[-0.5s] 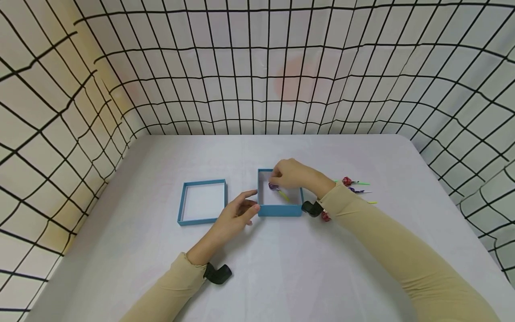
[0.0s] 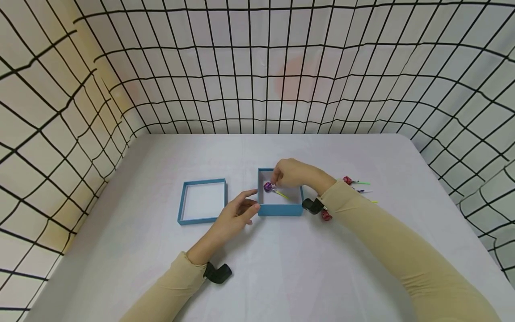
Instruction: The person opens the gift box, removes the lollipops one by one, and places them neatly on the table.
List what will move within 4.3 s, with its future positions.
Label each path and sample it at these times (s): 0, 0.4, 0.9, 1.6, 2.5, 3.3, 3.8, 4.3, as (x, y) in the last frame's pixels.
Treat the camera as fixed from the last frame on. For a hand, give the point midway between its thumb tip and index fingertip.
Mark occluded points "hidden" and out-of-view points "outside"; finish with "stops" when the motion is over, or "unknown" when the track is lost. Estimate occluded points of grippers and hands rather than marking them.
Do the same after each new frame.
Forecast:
purple lollipop with yellow-green stick: (270, 188) (269, 189) (268, 192) (269, 192) (282, 177) (330, 179) (350, 192) (355, 202)
right hand: (278, 185) (279, 193) (279, 193) (278, 194) (293, 180) (340, 183) (359, 196) (365, 206)

